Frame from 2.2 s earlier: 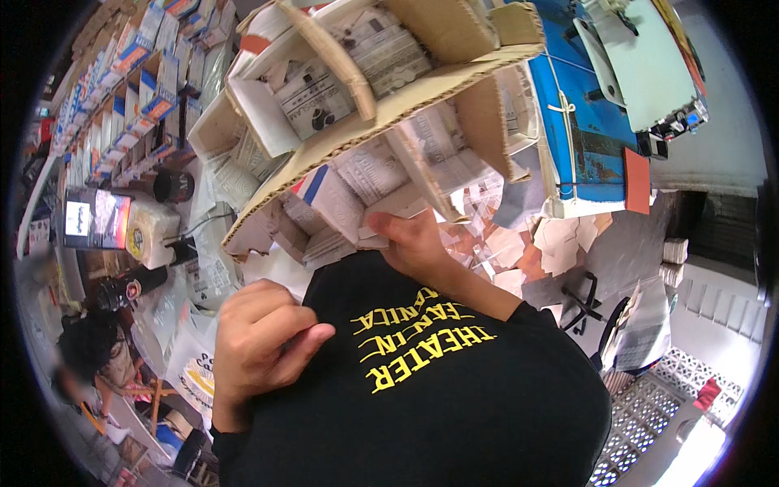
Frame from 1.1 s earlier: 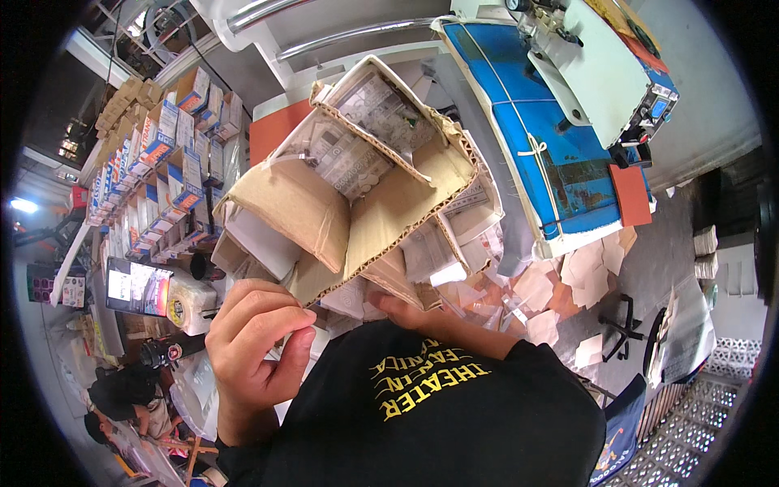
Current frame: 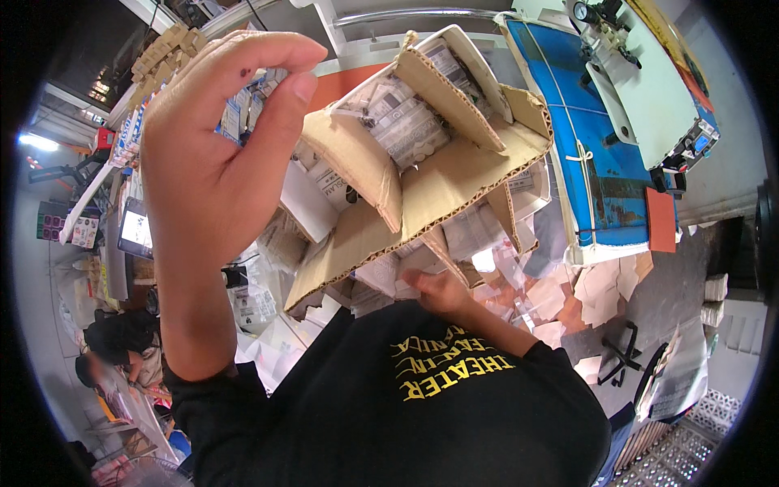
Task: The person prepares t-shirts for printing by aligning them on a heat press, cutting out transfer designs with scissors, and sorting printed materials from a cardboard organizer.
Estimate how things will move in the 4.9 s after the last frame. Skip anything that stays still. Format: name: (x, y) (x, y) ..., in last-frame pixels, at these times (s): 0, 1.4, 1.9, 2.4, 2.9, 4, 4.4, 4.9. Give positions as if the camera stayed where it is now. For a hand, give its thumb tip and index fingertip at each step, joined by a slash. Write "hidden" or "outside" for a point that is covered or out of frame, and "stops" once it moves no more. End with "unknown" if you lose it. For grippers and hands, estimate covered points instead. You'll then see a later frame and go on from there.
cardboard organizer with dividers: (408, 183) (406, 197) (399, 194) (408, 195) (400, 191) (395, 193) stops
Grandslam printed transfer labels: hidden (519, 184) (498, 174) hidden hidden hidden hidden hidden
left hand: (288, 79)/(303, 57) (351, 155)/(376, 158) (351, 153)/(376, 145) (333, 200)/(360, 201) (275, 185)/(278, 172) (288, 244)/(305, 223) (302, 246)/(309, 239) (285, 238)/(300, 208)
right hand: (400, 280)/(397, 271) (398, 277)/(395, 277) (396, 286)/(392, 276) (402, 286)/(394, 273) (405, 281)/(401, 268) (404, 274)/(401, 251) (402, 271)/(399, 248) (401, 275)/(399, 260)

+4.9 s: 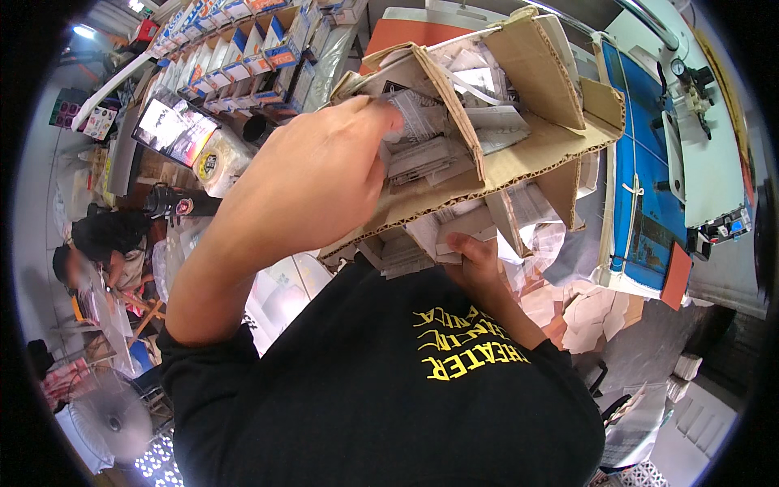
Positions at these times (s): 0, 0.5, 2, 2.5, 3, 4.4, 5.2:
cardboard organizer with dividers: (463, 152) (464, 157) (443, 104) (430, 114) (417, 108) (386, 154) (381, 166)
Grandslam printed transfer labels: hidden hidden hidden hidden (527, 122) (481, 123) (468, 114)
left hand: (363, 155)/(390, 128) (371, 172)/(408, 151) (542, 167)/(552, 155) (524, 161)/(523, 143) (494, 201)/(506, 184) (433, 167)/(451, 157) (432, 137)/(443, 127)
right hand: (444, 238)/(446, 222) (449, 239)/(453, 205) (417, 222)/(443, 182) (416, 229)/(438, 183) (406, 230)/(428, 177) (403, 236)/(412, 182) (404, 241)/(411, 182)

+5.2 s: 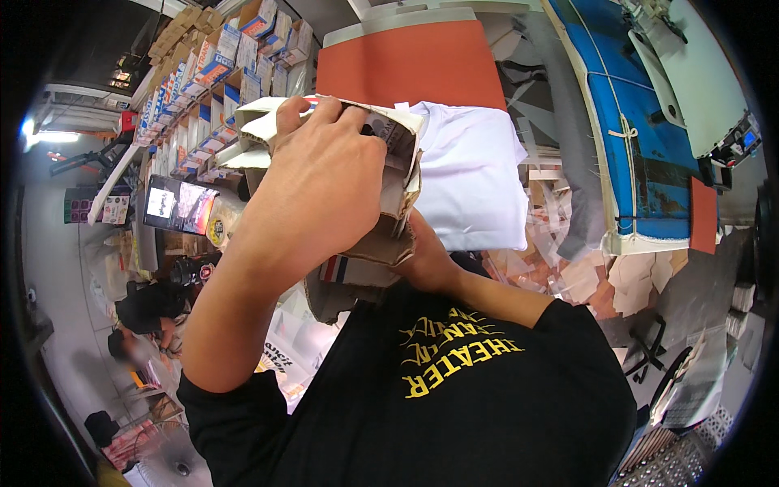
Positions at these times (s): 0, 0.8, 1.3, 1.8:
cardboard organizer with dividers: (341, 201) (339, 199) (338, 188) (336, 182)
Grandslam printed transfer labels: (380, 131) (379, 169) (374, 187) (373, 193)
left hand: (348, 171)/(363, 153) (318, 218)/(340, 181) (317, 241)/(331, 228) (323, 255)/(331, 242)

